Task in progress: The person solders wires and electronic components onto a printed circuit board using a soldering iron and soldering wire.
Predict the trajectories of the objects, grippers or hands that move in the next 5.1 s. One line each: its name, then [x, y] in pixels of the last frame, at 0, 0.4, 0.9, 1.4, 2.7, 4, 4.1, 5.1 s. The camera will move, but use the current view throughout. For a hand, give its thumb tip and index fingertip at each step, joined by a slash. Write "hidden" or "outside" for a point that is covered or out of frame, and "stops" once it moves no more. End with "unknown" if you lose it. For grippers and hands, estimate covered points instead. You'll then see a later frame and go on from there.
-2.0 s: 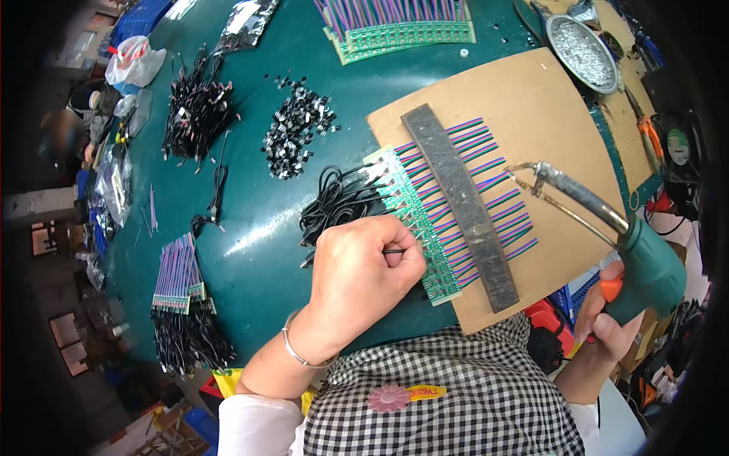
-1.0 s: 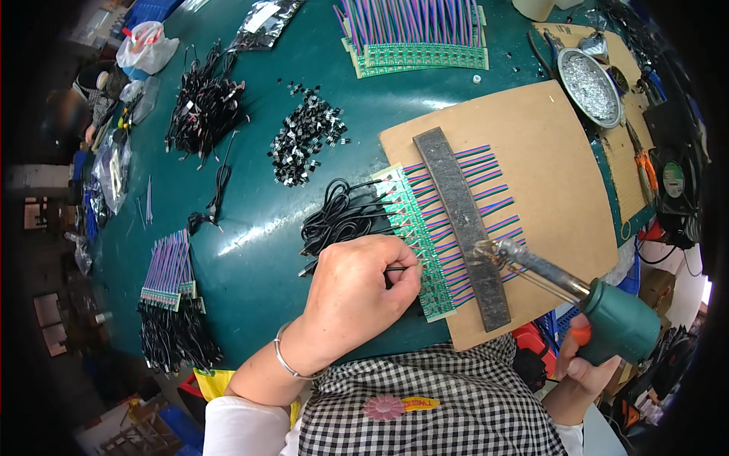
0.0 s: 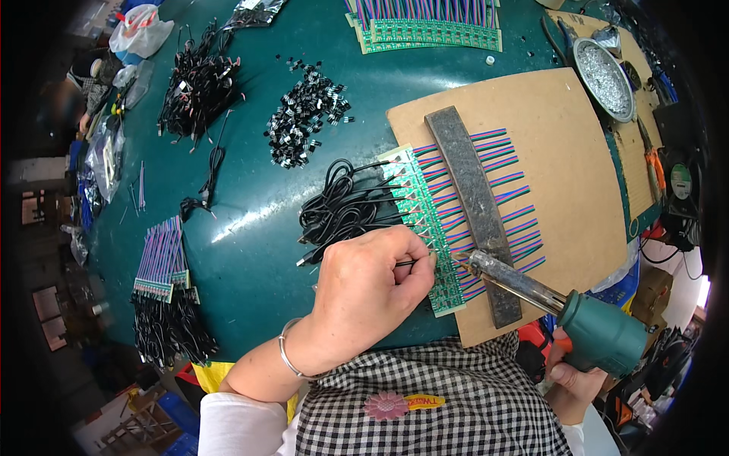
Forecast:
green soldering gun: [584, 320] [580, 324] [585, 320] [584, 315] [701, 224] [602, 314] [602, 313] [653, 289]
black USB cable: [404, 263] [408, 266] [407, 267] [407, 267] [391, 272] [410, 267] [411, 267] [354, 274]
left hand: [422, 263]/[416, 262] [425, 265]/[417, 266] [426, 266]/[418, 267] [424, 266]/[419, 268] [417, 270]/[410, 267] [392, 276]/[393, 269] [392, 276]/[393, 269] [392, 268]/[392, 257]
right hand: [546, 376]/[569, 329] [541, 377]/[568, 334] [547, 374]/[560, 339] [543, 371]/[566, 325] [675, 263]/[675, 216] [560, 370]/[582, 316] [561, 371]/[582, 317] [609, 350]/[620, 295]

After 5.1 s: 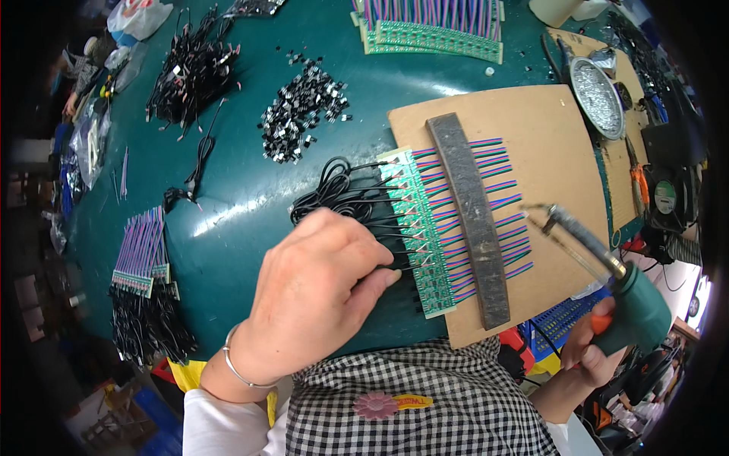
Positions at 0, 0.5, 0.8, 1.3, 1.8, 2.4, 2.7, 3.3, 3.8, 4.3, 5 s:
green soldering gun: [633, 296] [663, 187] [643, 230] [634, 301] [629, 286] [619, 276] [528, 241] [489, 307] [579, 324] [555, 332] [580, 324]
black USB cable: [174, 196] [174, 196] [174, 196] [174, 196] [174, 196] [207, 232] [453, 329] [446, 342] [395, 284] stops
left hand: [380, 272]/[382, 262] [429, 219]/[428, 201] [428, 235]/[423, 222] [432, 238]/[429, 226] [273, 171]/[275, 161] [248, 219]/[242, 204] [441, 342]/[430, 337] [435, 340]/[443, 336] [412, 271]/[402, 280] stops
right hand: [591, 353]/[601, 302] [636, 213]/[643, 196] [598, 270]/[620, 237] [584, 356]/[601, 298] [585, 341]/[603, 291] [566, 339]/[584, 282] [476, 336]/[493, 275] [463, 349]/[488, 303] [543, 381]/[558, 326] [526, 381]/[542, 338] [543, 372]/[556, 328]

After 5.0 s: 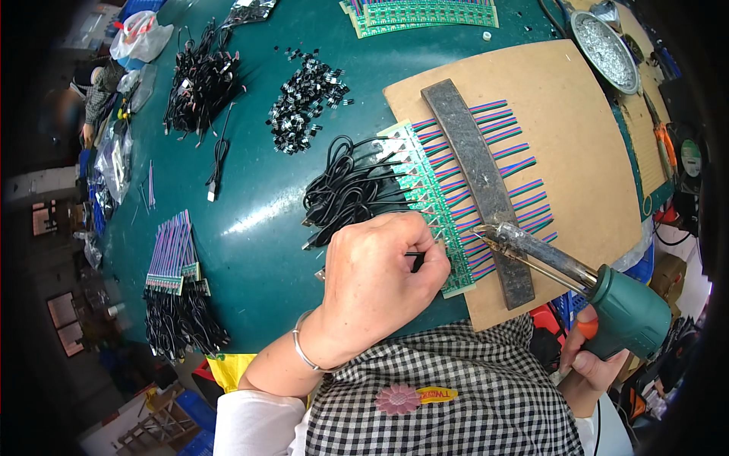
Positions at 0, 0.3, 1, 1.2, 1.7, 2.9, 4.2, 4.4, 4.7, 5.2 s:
green soldering gun: [615, 300] [603, 312] [588, 314] [585, 315] [616, 300] [617, 244] [620, 297] [604, 317] [592, 322] [586, 322]
black USB cable: [413, 255] [408, 258] [412, 256] [414, 256] [416, 257] [355, 224] stops
black USB cable: [219, 160] [219, 160] [219, 160] [219, 160] [219, 160] [352, 191] [411, 269] [413, 269] [414, 275] [417, 277]
left hand: [427, 244]/[420, 253] [429, 249]/[419, 256] [429, 252]/[418, 259] [431, 252]/[420, 260] [434, 253]/[421, 259] [343, 196]/[336, 207] [430, 258]/[421, 265] [433, 258]/[424, 267] [433, 266]/[422, 273] [434, 268]/[425, 274]
right hand: [576, 356]/[590, 306] [572, 365]/[590, 312] [558, 363]/[579, 319] [553, 360]/[572, 323] [580, 358]/[595, 304] [556, 319]/[588, 257] [578, 355]/[596, 300] [569, 370]/[593, 319] [553, 375]/[577, 337] [558, 367]/[579, 326]

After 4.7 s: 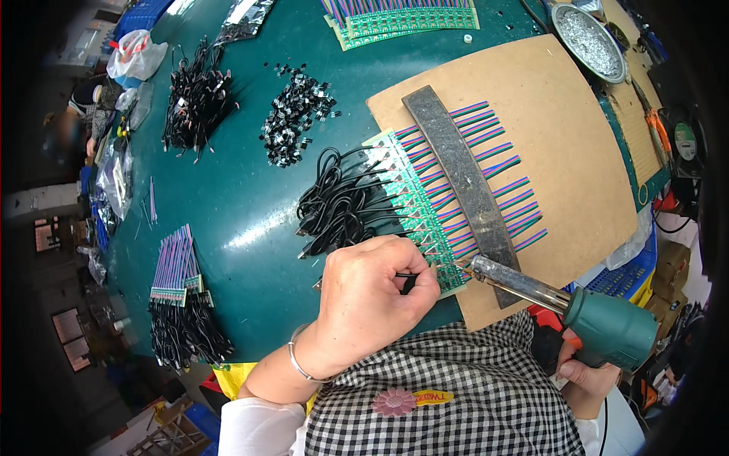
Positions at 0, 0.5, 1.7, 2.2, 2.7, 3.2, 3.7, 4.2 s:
green soldering gun: [592, 317] [585, 317] [605, 308] [599, 310] [592, 311] [595, 308] [612, 296] [638, 264]
black USB cable: [406, 278] [409, 279] [409, 283] [418, 289] [414, 286] [415, 285] [414, 285] [374, 281]
left hand: [425, 268]/[413, 276] [426, 270]/[416, 276] [425, 269]/[416, 278] [428, 268]/[421, 280] [424, 264]/[417, 276] [425, 264]/[418, 277] [425, 263]/[418, 274] [363, 289]/[362, 271]
right hand: [554, 372]/[577, 332] [558, 364]/[578, 321] [568, 362]/[588, 315] [561, 364]/[584, 319] [559, 361]/[585, 318] [556, 359]/[579, 318] [576, 354]/[593, 300] [601, 336]/[610, 277]

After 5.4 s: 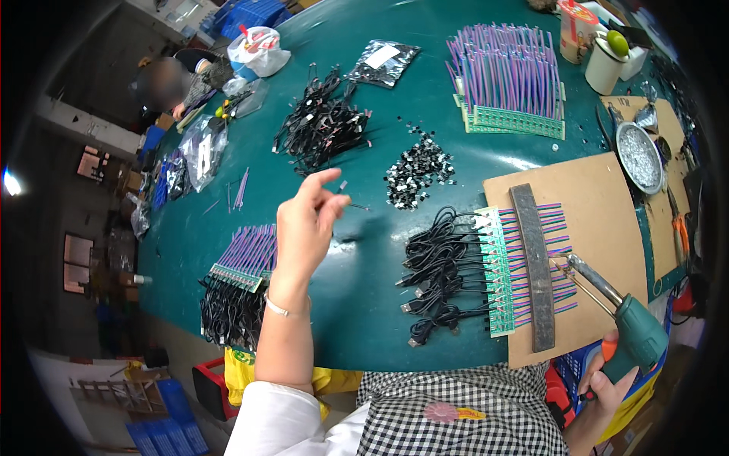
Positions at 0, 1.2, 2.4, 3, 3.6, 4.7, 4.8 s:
green soldering gun: [634, 321] [616, 292] [566, 318] [617, 349] [589, 374] [604, 373] [603, 376]
black USB cable: [343, 196] [478, 354] [481, 369] [469, 317] [466, 315] [471, 317] [472, 317]
left hand: [339, 197]/[338, 181] [505, 360]/[507, 359] [504, 375]/[509, 374] [487, 315]/[480, 318] stops
right hand: [598, 371]/[615, 328] [553, 361]/[588, 311] [520, 385]/[547, 331] [563, 396]/[590, 354] [557, 412]/[576, 383] [568, 413]/[592, 376] [568, 416]/[591, 380]

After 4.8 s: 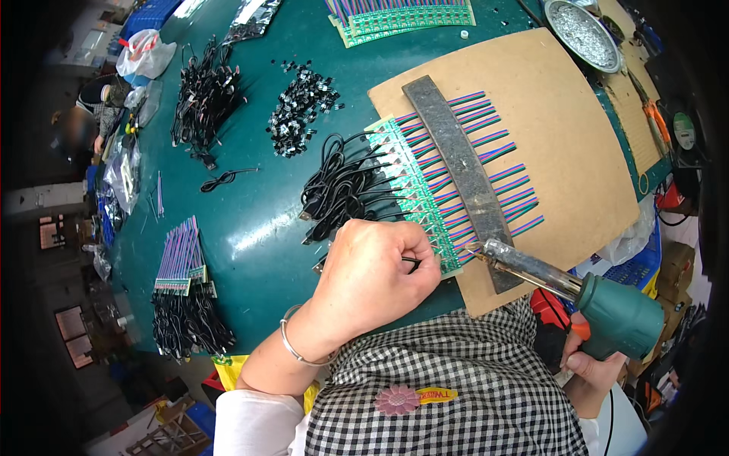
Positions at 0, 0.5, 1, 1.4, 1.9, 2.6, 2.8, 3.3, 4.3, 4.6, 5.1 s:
green soldering gun: [603, 304] [586, 310] [607, 302] [613, 289] [620, 269] [533, 210] [531, 216] [547, 220] [594, 273] [593, 315] [592, 310]
black USB cable: [410, 261] [413, 260] [413, 260] [401, 269] [353, 262] stops
black USB cable: [220, 179] [220, 179] [220, 179] [220, 179] [237, 177] [475, 311] [467, 332] [436, 329] [416, 277] stops
left hand: [424, 256]/[416, 263] [426, 258]/[416, 261] [423, 258]/[416, 263] [411, 279]/[405, 268] [240, 181]/[236, 170] [449, 309]/[449, 308] [458, 322]/[460, 319] [455, 328]/[453, 326] [429, 264]/[421, 270] stops
right hand: [567, 363]/[589, 310] [554, 360]/[574, 318] [566, 355]/[586, 303] [574, 351]/[593, 291] [583, 332]/[596, 274] [476, 324]/[499, 261] [492, 308]/[503, 283] [493, 324]/[523, 245] [540, 344]/[564, 281] [561, 367]/[574, 321] [558, 360]/[580, 311]

